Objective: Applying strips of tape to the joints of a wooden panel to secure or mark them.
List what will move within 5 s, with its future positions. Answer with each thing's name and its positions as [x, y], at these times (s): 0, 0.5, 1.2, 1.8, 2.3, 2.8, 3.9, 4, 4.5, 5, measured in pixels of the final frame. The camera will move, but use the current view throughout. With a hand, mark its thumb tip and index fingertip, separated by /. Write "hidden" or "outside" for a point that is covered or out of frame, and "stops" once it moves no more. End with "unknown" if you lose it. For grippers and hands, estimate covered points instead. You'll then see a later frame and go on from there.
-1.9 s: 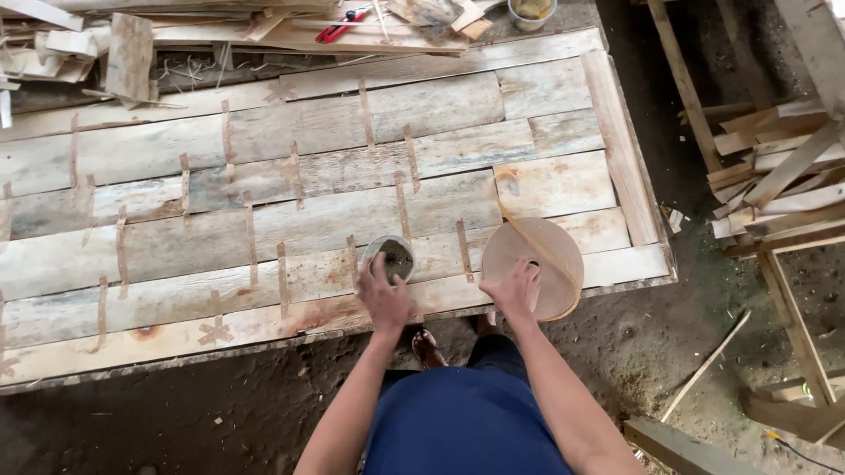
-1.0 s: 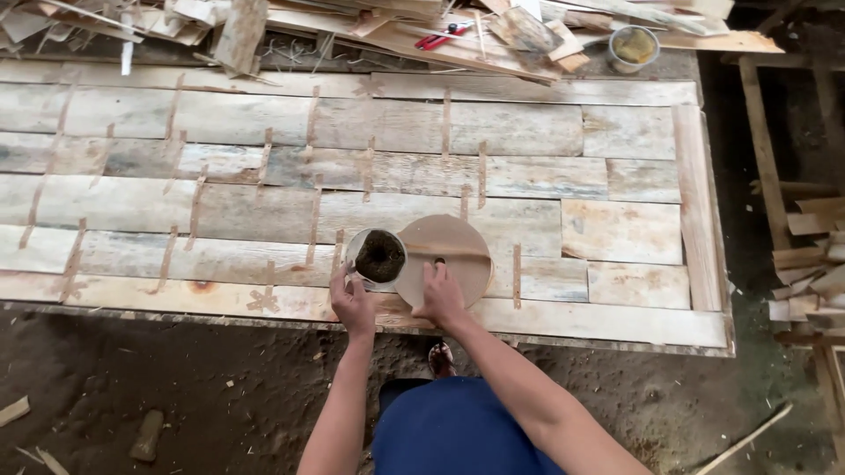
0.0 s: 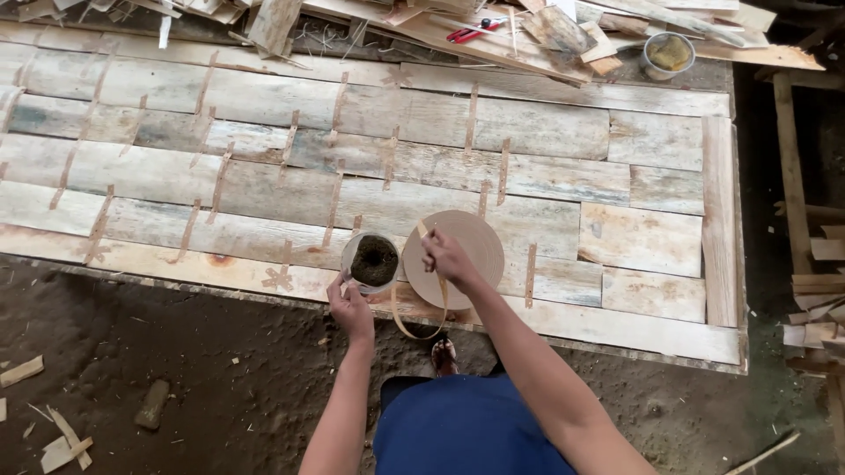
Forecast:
plastic cup with dark sponge: [371, 261] [389, 257] [547, 265] [540, 267] stops
left hand: [348, 285]/[348, 272] [365, 277]/[364, 267] [516, 261]/[517, 256] [416, 259]/[398, 249] [397, 258]/[387, 237] [403, 250]/[398, 242] [493, 317]/[490, 274] [490, 315]/[486, 268] [438, 320]/[453, 282] [481, 312]/[473, 265]
right hand: [423, 240]/[422, 246] [464, 246]/[459, 245] [557, 309]/[557, 294] [537, 278]/[538, 274] [515, 291]/[517, 281] [548, 288]/[540, 282] [498, 279]/[493, 284] [499, 275]/[492, 277] [548, 262]/[540, 264] [526, 276]/[533, 274]

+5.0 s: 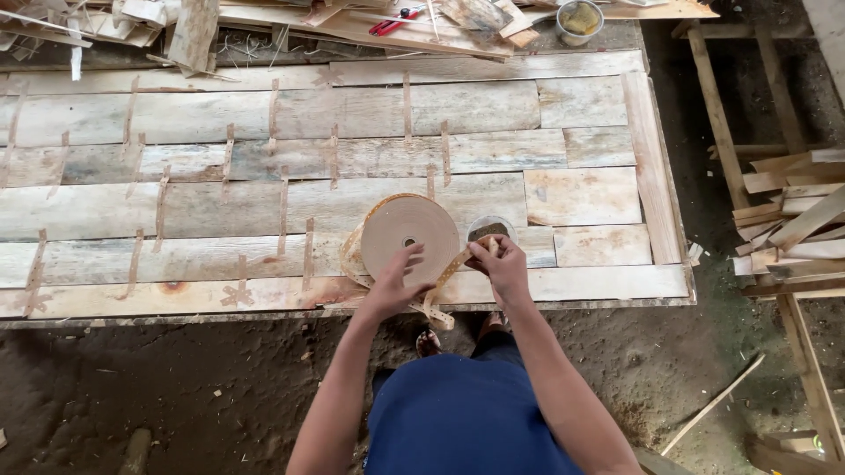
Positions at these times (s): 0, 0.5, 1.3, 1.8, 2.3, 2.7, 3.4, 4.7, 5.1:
short strip of perforated brown tape: hidden hidden hidden hidden hidden hidden hidden [478, 266] [454, 272]
left hand: [437, 287]/[423, 243] [437, 282]/[430, 242] [433, 269]/[423, 236] [436, 270]/[426, 234] [438, 270]/[429, 234] [438, 269]/[428, 231] [441, 265]/[428, 233] [389, 245]/[388, 227] [454, 243]/[454, 242]
right hand: [475, 245]/[481, 242] [494, 235]/[488, 240] [442, 260]/[447, 266] [436, 265]/[443, 266] [438, 265]/[444, 266] [442, 261]/[446, 262] [443, 262]/[443, 262] [457, 285]/[460, 285] [454, 291]/[457, 286]

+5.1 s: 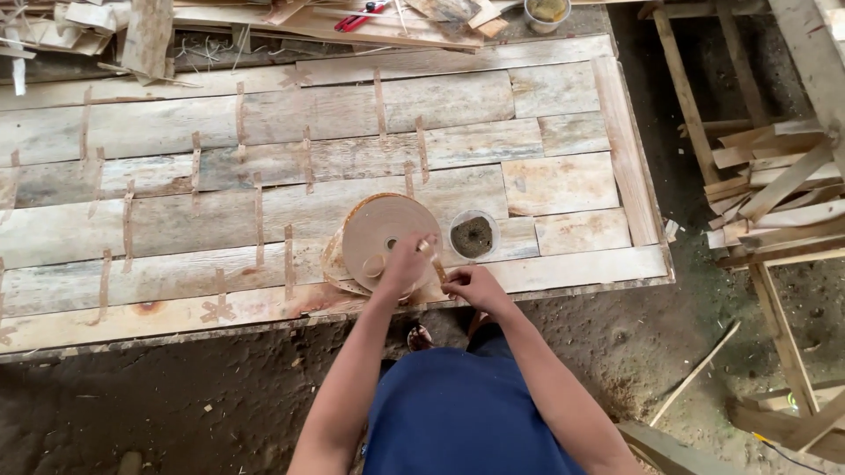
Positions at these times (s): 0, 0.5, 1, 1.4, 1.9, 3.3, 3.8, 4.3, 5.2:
short strip of perforated brown tape: [440, 270] [448, 233] [471, 230] [470, 229] [470, 224] [472, 225] [481, 238] [489, 240] [558, 259]
left hand: [438, 240]/[438, 239] [403, 199]/[404, 194] [466, 260]/[477, 235] [469, 268]/[480, 233] [470, 271]/[477, 234] [476, 269]/[477, 226] [476, 265]/[475, 225] [478, 265]/[474, 223] [478, 266]/[478, 229]
right hand: [441, 289]/[443, 284] [476, 254]/[479, 254] [478, 246]/[482, 241] [478, 243]/[479, 242] [475, 242]/[477, 254] [484, 244]/[478, 250] [493, 244]/[488, 248] [507, 247]/[503, 251] [557, 247]/[553, 252]

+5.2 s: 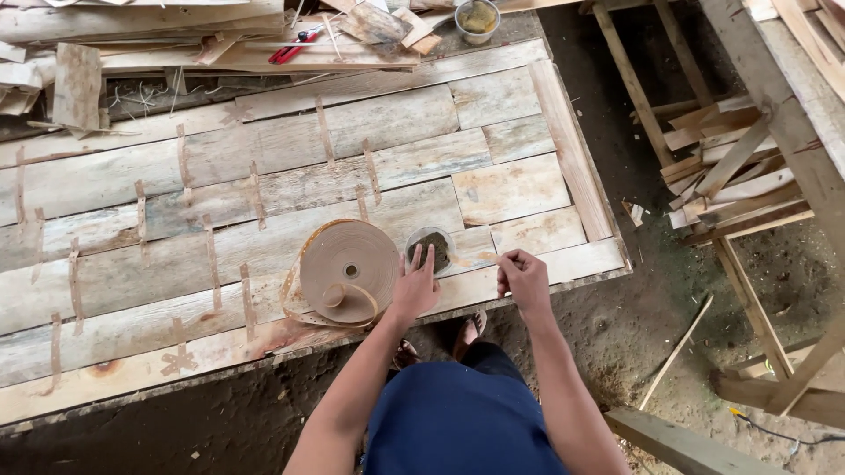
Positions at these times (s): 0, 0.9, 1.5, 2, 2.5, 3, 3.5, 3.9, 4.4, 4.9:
plastic cup with dark sponge: [429, 251] [429, 251] [429, 251] [429, 251] [429, 251] [436, 244] [426, 239] [422, 229] [429, 225] [429, 225]
short strip of perforated brown tape: [503, 273] [459, 293] [450, 274] [466, 249] [484, 221] [504, 209] [518, 190] [517, 181] [498, 186] [490, 187]
left hand: [436, 284]/[432, 247] [456, 293]/[459, 268] [448, 277]/[438, 251] [462, 257]/[450, 231] [482, 230]/[466, 206] [457, 254]/[427, 221] [443, 256]/[417, 218] [454, 220]/[429, 201] [491, 217]/[480, 208] [493, 232]/[477, 216]
right hand: [500, 262]/[498, 267] [465, 295]/[466, 299] [451, 279]/[459, 262] [469, 255]/[473, 241] [490, 224]/[494, 210] [513, 200]/[515, 186] [524, 185]/[526, 169] [523, 166]/[523, 156] [514, 156]/[514, 146] [501, 153]/[501, 137]

